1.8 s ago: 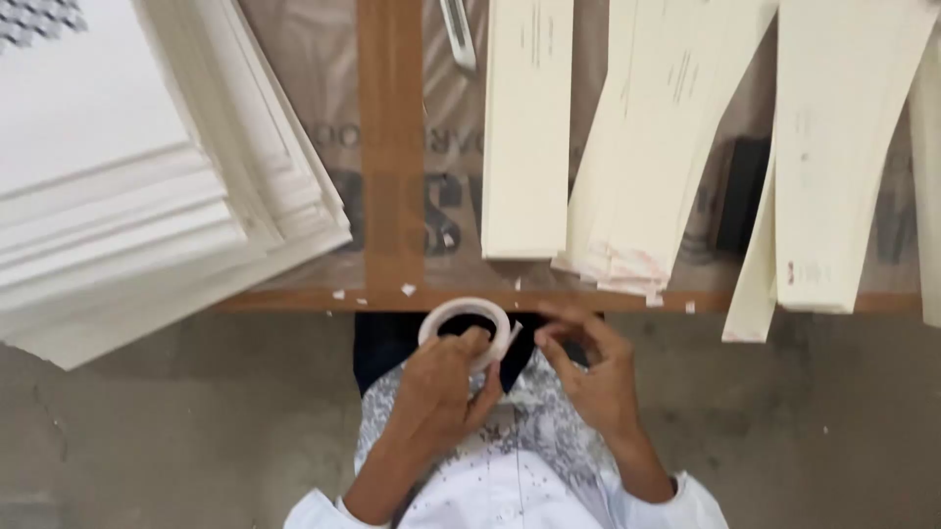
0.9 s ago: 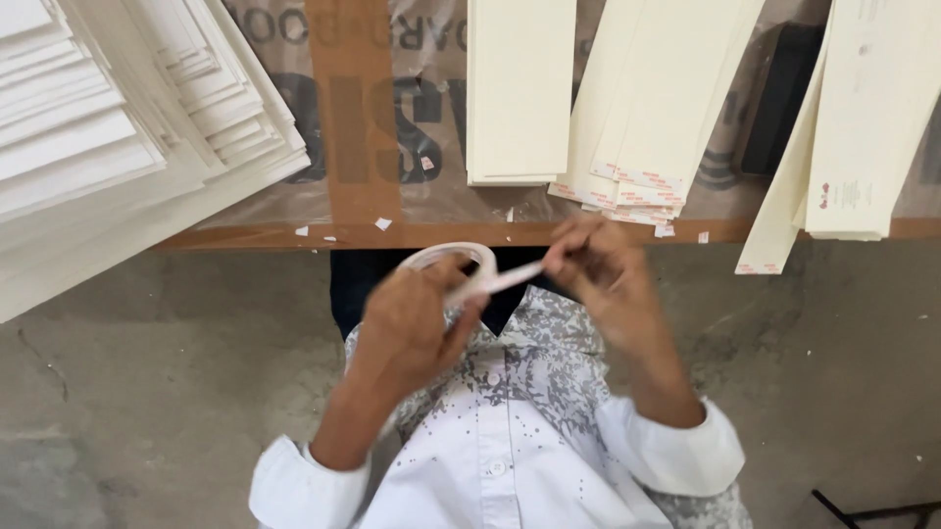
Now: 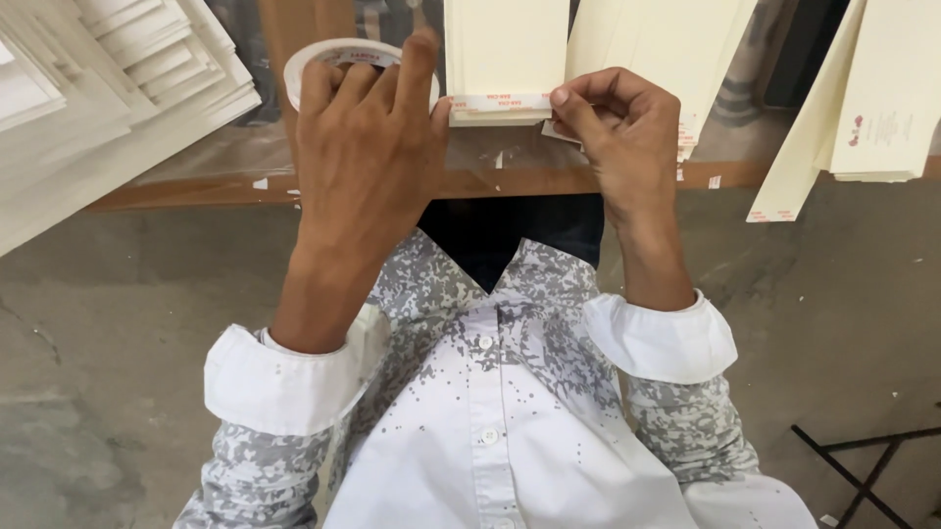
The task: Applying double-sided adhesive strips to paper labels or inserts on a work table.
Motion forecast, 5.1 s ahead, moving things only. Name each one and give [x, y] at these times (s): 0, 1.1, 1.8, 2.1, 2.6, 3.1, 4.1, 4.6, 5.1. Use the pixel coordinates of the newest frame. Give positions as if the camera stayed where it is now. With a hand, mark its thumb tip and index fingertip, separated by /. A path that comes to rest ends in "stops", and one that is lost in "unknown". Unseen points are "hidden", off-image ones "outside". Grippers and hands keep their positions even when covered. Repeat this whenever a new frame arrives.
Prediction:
roll of white double-sided tape: [360, 81] [357, 87] [355, 131] [325, 225] [346, 226] [370, 238] [336, 175] [333, 172] [309, 168]
long cream printed paper strip: [506, 47] [506, 47] [506, 47] outside outside outside outside outside outside
left hand: [445, 104]/[419, 47] [438, 107]/[412, 52] [436, 155]/[428, 122] [374, 243]/[337, 215] [391, 235]/[356, 198] [411, 241]/[378, 200] [374, 176]/[349, 134] [370, 180]/[346, 135] [376, 167]/[358, 134]
right hand: [558, 89]/[562, 93] [542, 98]/[577, 73] [471, 139]/[461, 94] [485, 74]/[572, 28] [460, 65]/[546, 14] [482, 30]/outside [532, 97]/[516, 108] [527, 113]/[544, 108] [487, 135]/[480, 137]

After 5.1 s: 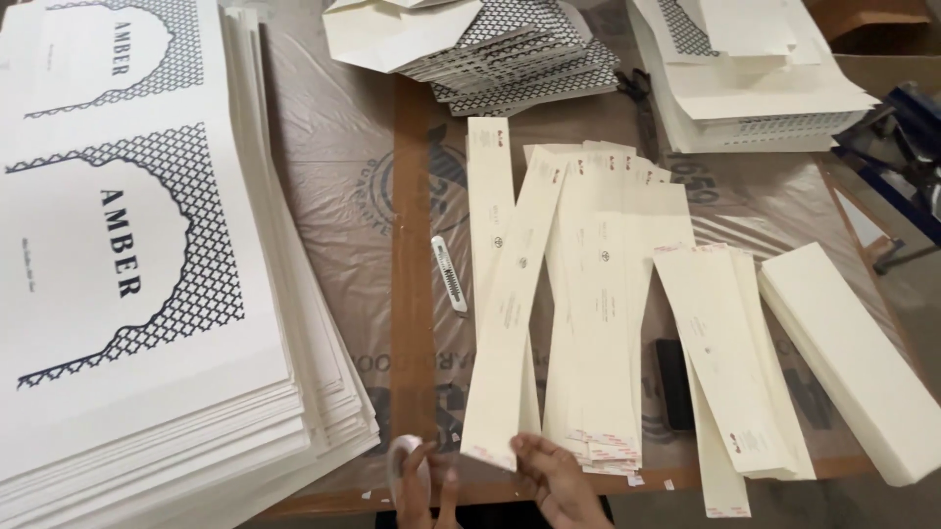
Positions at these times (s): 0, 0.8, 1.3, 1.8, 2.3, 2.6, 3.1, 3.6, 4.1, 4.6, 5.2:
roll of white double-sided tape: [407, 472] [427, 474] [431, 474] [437, 471] [431, 456] [416, 452] [433, 427] [441, 420] [418, 419] [421, 206] [448, 204]
long cream printed paper strip: [518, 294] [514, 316] [485, 310] [520, 310] [597, 304] [598, 290] stops
long cream printed paper strip: [490, 242] [490, 242] [490, 242] [490, 242] [490, 242] [490, 242] [502, 279] [505, 264] [508, 249] [510, 274] [525, 282]
stack of long cream paper strips: [487, 264] [487, 264] [487, 264] [487, 264] [487, 264] [487, 264] [492, 286] [497, 276] [500, 269] [506, 289] [516, 298]
left hand: [451, 468]/[438, 445] [484, 490]/[478, 489] [494, 484]/[490, 484] [502, 474]/[489, 479] [503, 445]/[488, 456] [509, 447]/[471, 440] [492, 459]/[475, 420] [498, 455]/[483, 433] [497, 444]/[455, 387] [473, 205]/[465, 204] [499, 183]/[476, 213]
right hand: [522, 440]/[517, 439] [493, 515]/[498, 478] [517, 509]/[531, 479] [564, 453]/[563, 450] [622, 451]/[642, 448] [594, 454]/[611, 440] [489, 442]/[529, 421] [514, 465]/[530, 427] [527, 436]/[545, 397] [512, 213]/[544, 203] [503, 208]/[516, 189]

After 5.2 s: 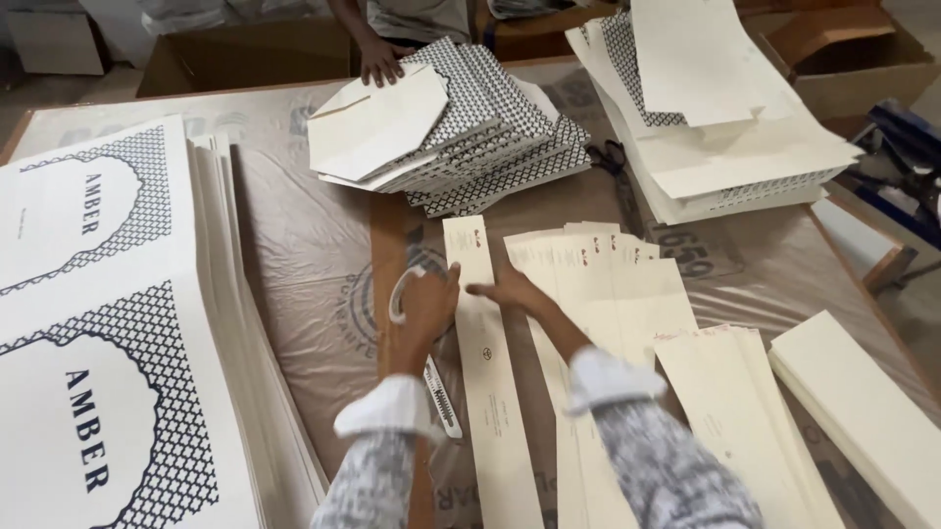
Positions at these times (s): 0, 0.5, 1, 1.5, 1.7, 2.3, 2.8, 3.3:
roll of white double-sided tape: [409, 295] [423, 527] outside outside [427, 528] outside outside outside
long cream printed paper strip: [490, 389] [473, 351] [471, 370] [464, 366] [463, 358] [462, 348] [468, 332] [468, 332]
stack of long cream paper strips: [490, 395] [474, 357] [472, 375] [465, 369] [463, 362] [462, 353] [468, 338] [468, 338]
left hand: [458, 267]/[441, 297] outside/[463, 522] outside outside outside outside outside outside
right hand: [467, 290]/[482, 263] [537, 512]/[538, 490] outside/[526, 526] outside outside/[522, 528] outside outside outside

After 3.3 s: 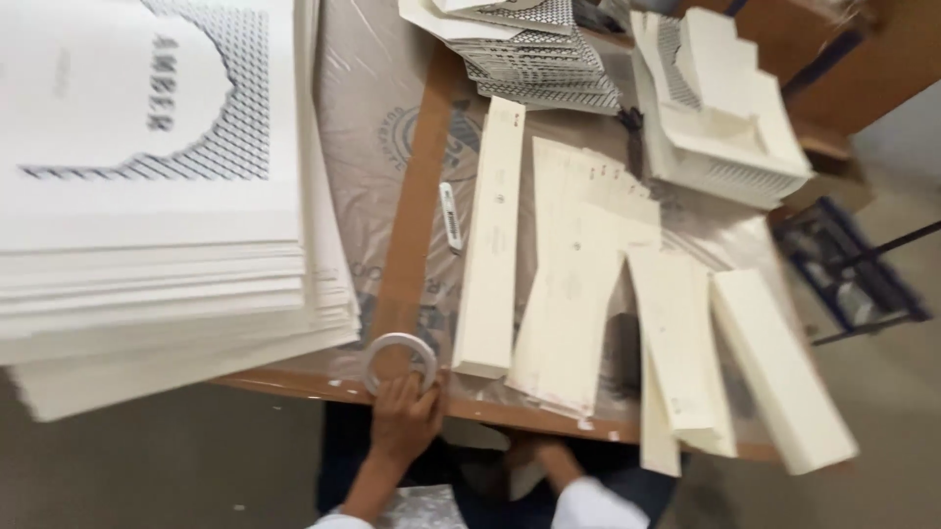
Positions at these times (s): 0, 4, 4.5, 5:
roll of white double-sided tape: [400, 366] hidden hidden [486, 348]

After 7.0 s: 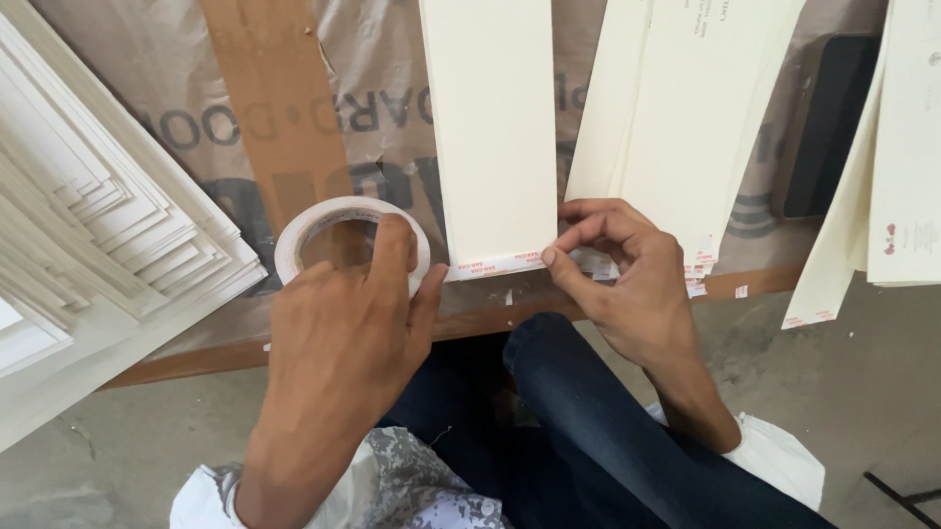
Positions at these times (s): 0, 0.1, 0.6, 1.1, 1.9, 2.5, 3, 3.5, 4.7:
roll of white double-sided tape: [353, 256] [351, 253] [351, 252] [354, 269] [343, 266] [333, 263] [352, 287] [346, 294] [332, 280]
long cream printed paper strip: [493, 96] [493, 96] [493, 96] [493, 96] [493, 96] [493, 96] outside outside [752, 88]
left hand: [435, 274]/[397, 237] [434, 272]/[398, 234] [438, 274]/[404, 246] [440, 294]/[412, 250] unknown
right hand: [545, 256]/[553, 254] [545, 256]/[559, 257] [537, 284]/[523, 263] [519, 330]/[481, 290] [532, 317]/[521, 252] [573, 285]/[585, 210] [557, 291]/[559, 269] [665, 264]/[663, 262] [558, 290]/[562, 288]

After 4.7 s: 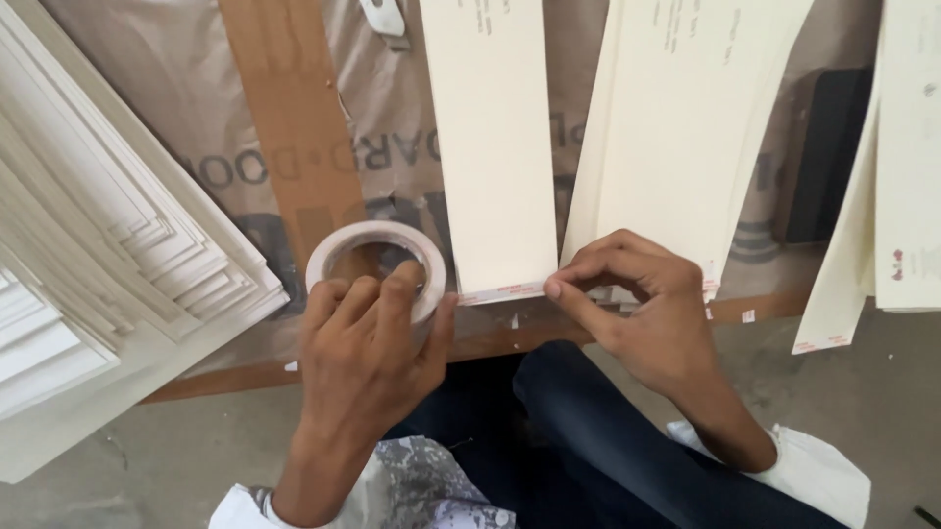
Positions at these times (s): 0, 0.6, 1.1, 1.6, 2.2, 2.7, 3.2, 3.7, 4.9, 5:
roll of white double-sided tape: [375, 278] [381, 271] [382, 270] [383, 266] [386, 261] [385, 259] [396, 295] [345, 276] [393, 315] [403, 310]
long cream printed paper strip: [490, 103] [490, 103] [490, 103] [490, 103] [490, 103] [490, 103] [490, 103] [493, 135] [669, 96] [669, 96]
left hand: [446, 292]/[418, 270] [452, 293]/[432, 266] [457, 292]/[437, 265] [456, 287]/[439, 263] [456, 284]/[441, 260] [455, 287]/[438, 257] [465, 326]/[454, 313] [446, 316]/[436, 269] [392, 385]/[334, 354] [410, 386]/[368, 357]
right hand: [552, 288]/[556, 287] [549, 285]/[553, 283] [549, 287]/[551, 277] [549, 287]/[552, 276] [571, 274]/[579, 266] [524, 314]/[495, 288] [510, 306]/[484, 274] [544, 279]/[568, 213] [697, 261]/[735, 248] [728, 269]/[750, 262]

